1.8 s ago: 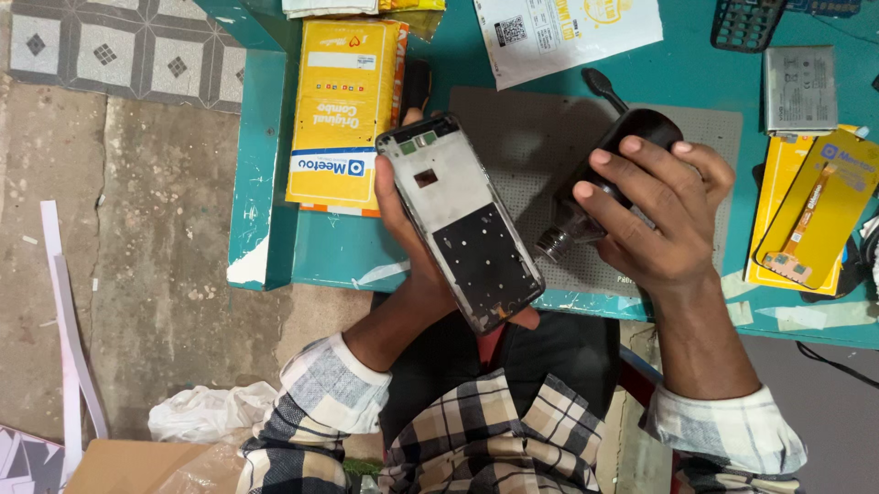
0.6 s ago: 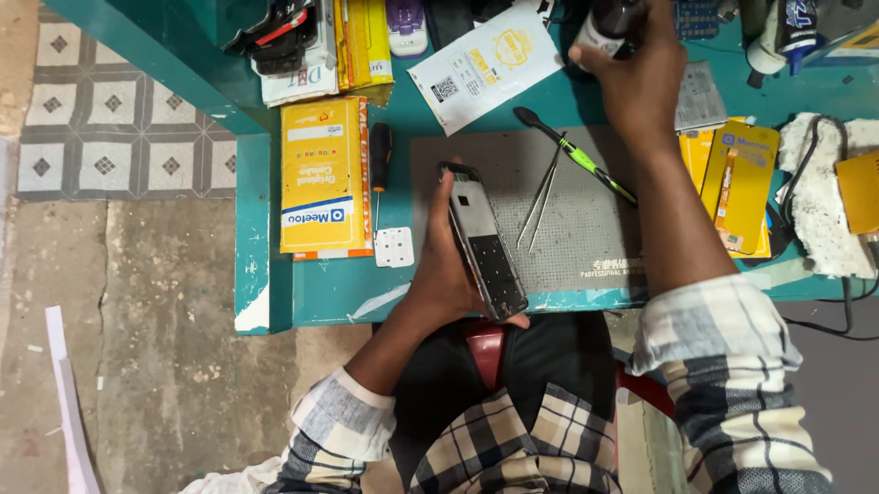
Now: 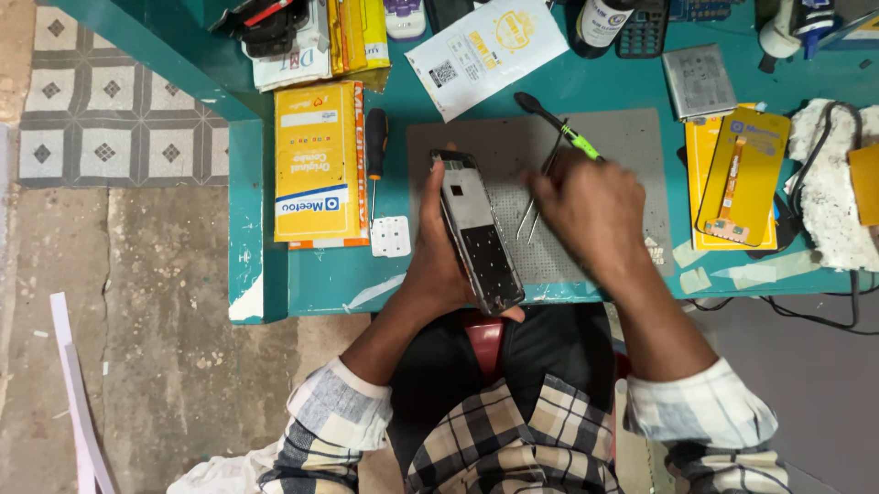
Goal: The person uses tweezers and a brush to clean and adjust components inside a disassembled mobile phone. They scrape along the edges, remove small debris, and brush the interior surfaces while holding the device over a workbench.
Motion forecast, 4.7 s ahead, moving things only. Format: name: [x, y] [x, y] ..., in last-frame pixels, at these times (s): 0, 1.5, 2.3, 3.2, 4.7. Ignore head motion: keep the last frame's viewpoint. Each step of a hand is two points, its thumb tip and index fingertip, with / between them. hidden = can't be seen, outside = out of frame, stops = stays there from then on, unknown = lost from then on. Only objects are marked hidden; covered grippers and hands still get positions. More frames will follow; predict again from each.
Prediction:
disassembled phone frame: [478, 233] [495, 207] stops
metal tweezers: [540, 185] [577, 322] [561, 313] [553, 291] [558, 275]
left hand: [521, 319]/[432, 172] [515, 300]/[481, 148] [514, 299]/[476, 155] [509, 302]/[479, 153] [507, 301]/[487, 154]
right hand: [532, 174]/[565, 181] [551, 304]/[555, 289] [542, 300]/[548, 286] [526, 274]/[531, 253] [529, 256]/[529, 233]

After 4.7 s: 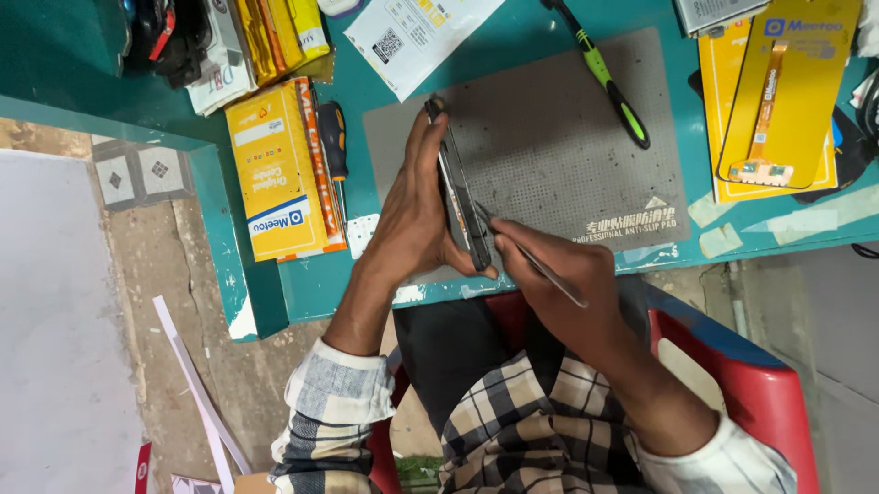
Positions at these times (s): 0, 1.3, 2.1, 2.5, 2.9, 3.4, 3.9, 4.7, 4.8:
metal tweezers: [532, 258] [553, 289] [541, 306] [555, 321] [554, 322] [547, 321] [561, 320] stops
left hand: [497, 277]/[434, 119] [484, 247]/[438, 125] [488, 280]/[442, 123] [485, 260]/[445, 131] [488, 245]/[445, 131] [495, 262]/[441, 135] [497, 284]/[437, 136] [500, 284]/[434, 136] [499, 291]/[435, 136]
right hand: [498, 238]/[496, 210] [519, 275]/[512, 249] [513, 291]/[515, 265] [526, 305]/[528, 279] [524, 302]/[530, 279] [516, 299]/[518, 273] [529, 298]/[529, 272] stops

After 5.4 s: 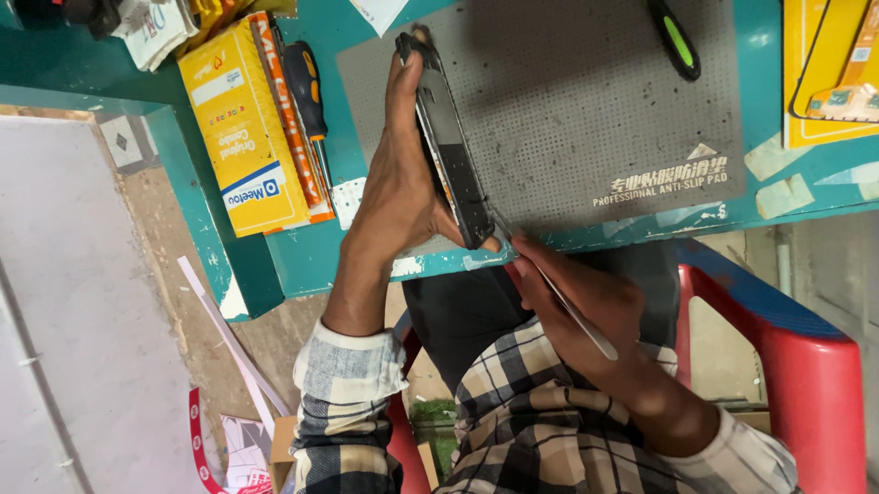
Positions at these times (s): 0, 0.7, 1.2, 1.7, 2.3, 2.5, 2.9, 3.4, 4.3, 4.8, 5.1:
metal tweezers: [554, 285] [518, 238] [513, 231] [498, 198] [497, 173] [482, 116] [499, 84] [511, 94] [511, 180] [520, 213] [509, 211]
left hand: [501, 225]/[411, 63] [501, 206]/[409, 58] [479, 198]/[408, 60] [495, 253]/[400, 65] [492, 248]/[401, 56] stops
right hand: [517, 263]/[518, 232] [496, 211]/[493, 177] [487, 206]/[482, 167] [475, 171]/[470, 132] [466, 145]/[461, 104] [451, 94]/[444, 64] [464, 70]/[455, 46] [475, 77]/[463, 57] [481, 155]/[469, 121] [498, 187]/[484, 153] [483, 179]/[474, 147]

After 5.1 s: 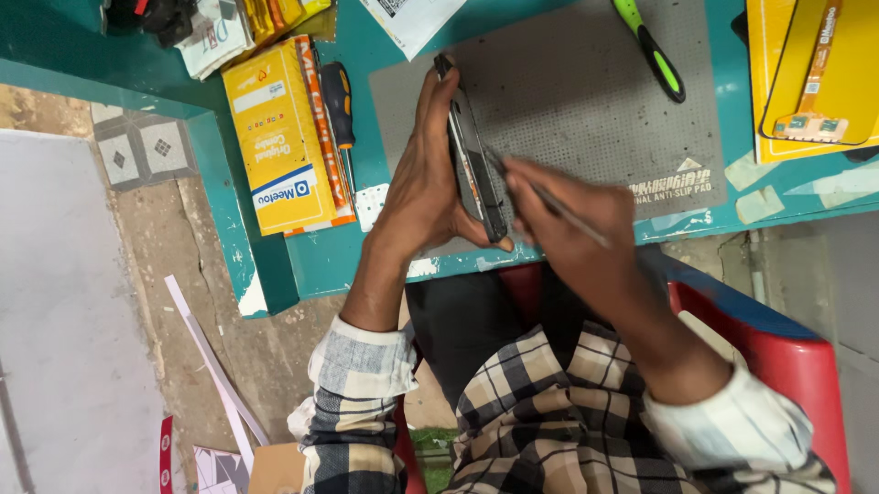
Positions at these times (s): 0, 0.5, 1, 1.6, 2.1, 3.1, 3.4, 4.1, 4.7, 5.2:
disassembled phone frame: [472, 151] [476, 151] [468, 156] [429, 218] [404, 252] [401, 292] [418, 342] [450, 354] [530, 340] [504, 361]
metal tweezers: [547, 199] [594, 232] [647, 276] [522, 142] stops
green and black toothbrush: [633, 19] [633, 19] [633, 19] outside [636, 281] [660, 303] [668, 309] [696, 285] [722, 262] [713, 171]
left hand: [510, 257]/[445, 79] [513, 258]/[450, 80] [514, 255]/[439, 85] [483, 213]/[333, 145] [466, 253]/[309, 197] [268, 235]/[295, 135] [518, 428]/[283, 280] [529, 460]/[357, 302] [528, 442]/[497, 268] [482, 479]/[489, 257]
right hand: [510, 186]/[503, 159] [547, 222]/[539, 208] [583, 256]/[580, 229] outside [624, 282]/[620, 238] [571, 347]/[554, 321] [631, 295]/[628, 266] [580, 250]/[567, 240] [634, 277]/[631, 245] [611, 307]/[606, 271]

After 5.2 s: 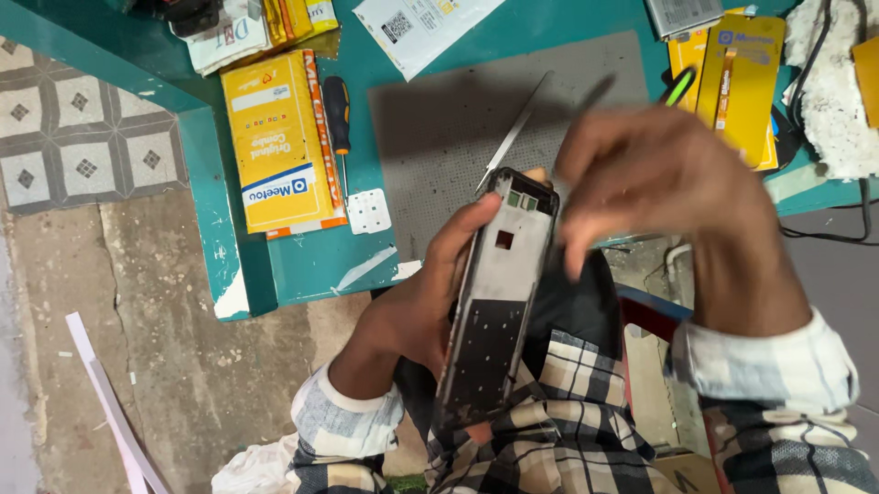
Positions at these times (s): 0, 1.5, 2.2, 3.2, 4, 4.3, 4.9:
disassembled phone frame: [496, 299] [407, 185] [403, 177] [422, 184] [424, 192] [434, 199] [444, 194]
metal tweezers: [514, 132] [514, 132] [514, 132] [514, 132] [514, 132] [518, 127] [587, 189]
green and black toothbrush: [635, 140] [575, 58] [602, 106] stops
flat yellow screen packet: [707, 91] [707, 91] [707, 91] [707, 91] [734, 106] [702, 104] [702, 104]
left hand: [473, 428]/[487, 202] [474, 283]/[342, 122] [472, 266]/[342, 127] [478, 272]/[371, 130] [476, 282]/[377, 136] [476, 284]/[397, 136] [479, 281]/[421, 133]
right hand: [576, 246]/[570, 218] [561, 79]/[557, 53] [546, 149]/[549, 150] [670, 175]/[781, 123] [612, 129]/[624, 111] [520, 154]/[533, 140] [589, 229]/[583, 201]

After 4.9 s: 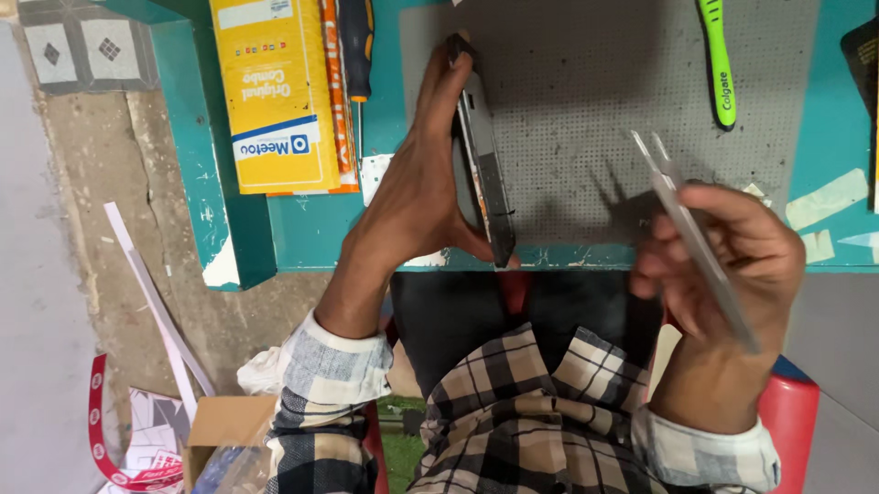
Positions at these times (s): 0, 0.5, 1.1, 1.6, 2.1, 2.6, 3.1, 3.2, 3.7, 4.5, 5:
disassembled phone frame: [483, 154] [485, 147] [482, 146] [483, 148] [486, 145] [485, 173] [488, 176] [490, 171] [492, 184] [486, 181] [486, 188]
metal tweezers: [694, 240] [641, 236] [625, 301] [620, 310] [623, 300] [620, 295] [615, 292] [616, 293] [660, 277] [631, 287] [646, 285]
left hand: [513, 262]/[460, 65] [521, 262]/[459, 62] [513, 261]/[451, 65] [514, 265]/[451, 67] [517, 264]/[453, 71] [529, 253]/[488, 165] [528, 248]/[485, 180] [534, 252]/[488, 165] [527, 243]/[488, 201] [525, 247]/[477, 194] [521, 246]/[479, 201]
right hand: [675, 241]/[679, 198] [580, 228]/[596, 206] [571, 287]/[582, 257] [565, 294]/[577, 268] [566, 287]/[577, 264] [568, 289]/[578, 264] [567, 287]/[575, 262] [562, 284]/[571, 259] [597, 269]/[594, 243] [578, 280]/[582, 254] [588, 276]/[588, 248]

